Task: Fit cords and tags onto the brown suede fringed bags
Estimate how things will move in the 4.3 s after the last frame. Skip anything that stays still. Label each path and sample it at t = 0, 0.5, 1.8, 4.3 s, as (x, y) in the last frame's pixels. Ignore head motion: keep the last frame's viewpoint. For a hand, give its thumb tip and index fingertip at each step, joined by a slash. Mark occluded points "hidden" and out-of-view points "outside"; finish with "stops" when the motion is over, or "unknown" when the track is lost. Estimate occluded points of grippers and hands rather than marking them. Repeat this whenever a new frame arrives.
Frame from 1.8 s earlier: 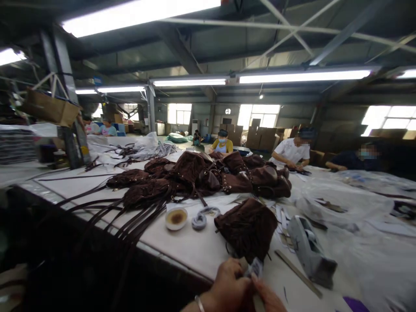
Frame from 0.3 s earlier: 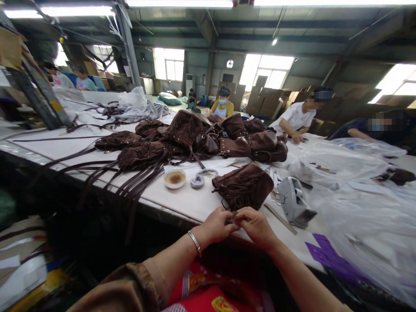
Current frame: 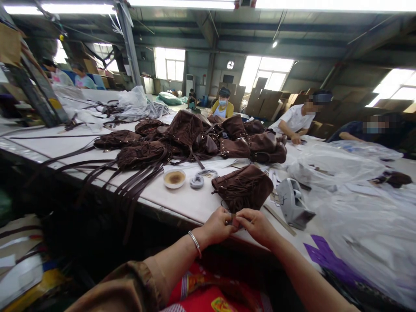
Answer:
left hand: (237, 229)/(235, 230) (236, 229)/(234, 232) (236, 230)/(234, 231) (237, 218)/(236, 221)
right hand: (238, 219)/(237, 228) (237, 220)/(235, 227) (236, 223)/(237, 231) (311, 216)/(306, 219)

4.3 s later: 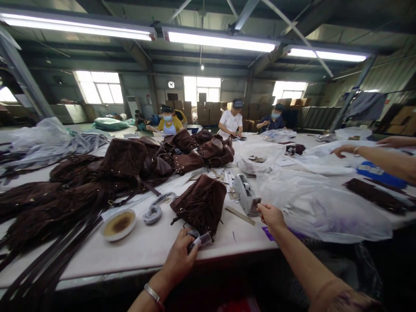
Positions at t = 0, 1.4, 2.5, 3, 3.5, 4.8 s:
coiled paper-wrapped bag strap: (198, 240) (135, 276) (152, 276) (139, 288) (125, 308) (158, 256)
left hand: (199, 242)/(199, 245) (193, 252)/(196, 246) (196, 251)/(197, 257) (195, 247)/(196, 251) (193, 250)/(198, 254) (180, 211)/(173, 222)
right hand: (258, 204)/(256, 208) (194, 246)/(200, 259) (197, 251)/(203, 256) (197, 248)/(203, 257) (196, 254)/(199, 256) (205, 239)/(210, 234)

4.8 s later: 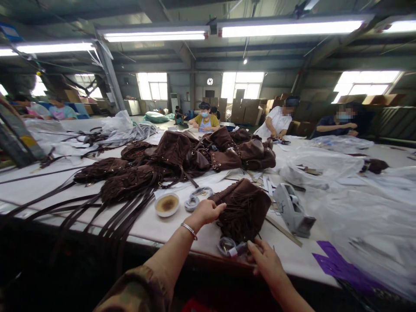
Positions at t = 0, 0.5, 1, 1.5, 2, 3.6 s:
brown suede fringed bag: (242, 210) (224, 202) (218, 207) (223, 208) (224, 208) (231, 210)
coiled paper-wrapped bag strap: (233, 248) (268, 259) stops
left hand: (222, 205)/(215, 214) (236, 218)/(235, 227) (240, 233)/(236, 237) (236, 234)/(234, 239) (237, 240)/(235, 245) unknown
right hand: (247, 241)/(250, 237) (256, 216)/(256, 206) (219, 219)/(214, 189) (255, 220)/(255, 227) (236, 228)/(233, 227) (232, 242)/(232, 252)

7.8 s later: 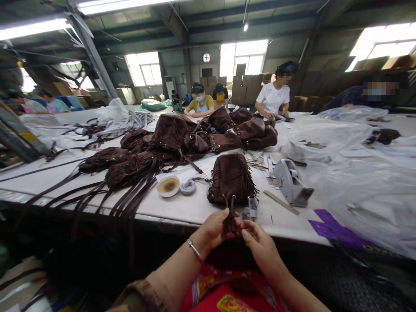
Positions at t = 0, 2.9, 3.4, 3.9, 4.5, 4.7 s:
white wrapping paper sheet: hidden hidden hidden (395, 247) (250, 220) (249, 228)
left hand: (227, 209)/(237, 216) (247, 212)/(241, 216) (244, 210)/(237, 218) (245, 211)/(240, 218) (229, 204)/(233, 215) (239, 219)/(233, 218)

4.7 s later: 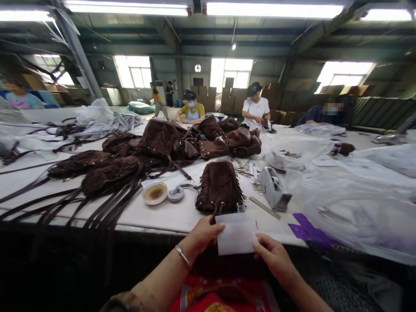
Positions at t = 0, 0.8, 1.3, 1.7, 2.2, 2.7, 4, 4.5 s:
white wrapping paper sheet: (237, 234) (230, 233) (223, 227) (222, 223) (224, 224) (223, 220) (212, 225) (212, 228)
left hand: (227, 225)/(221, 225) (220, 229)/(216, 214) (220, 239)/(219, 230) (218, 238)/(220, 233) (219, 215)/(217, 228) (219, 215)/(219, 227) (220, 223)/(222, 228) (207, 223)/(209, 231)
right hand: (254, 242)/(255, 250) (229, 226)/(224, 225) (225, 224)/(222, 223) (219, 223)/(219, 219) (220, 225)/(219, 221) (224, 222)/(227, 216) (212, 214)/(211, 220) (209, 217)/(210, 221)

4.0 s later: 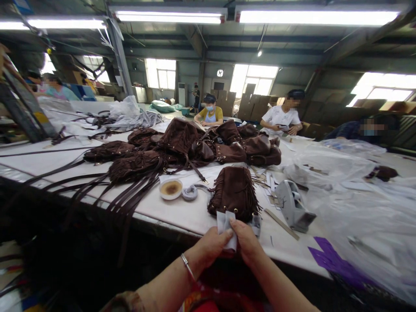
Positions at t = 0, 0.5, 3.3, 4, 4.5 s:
left hand: (237, 230)/(236, 235) (221, 226)/(222, 235) (236, 221)/(232, 230) (233, 224)/(232, 230) (229, 225)/(230, 231)

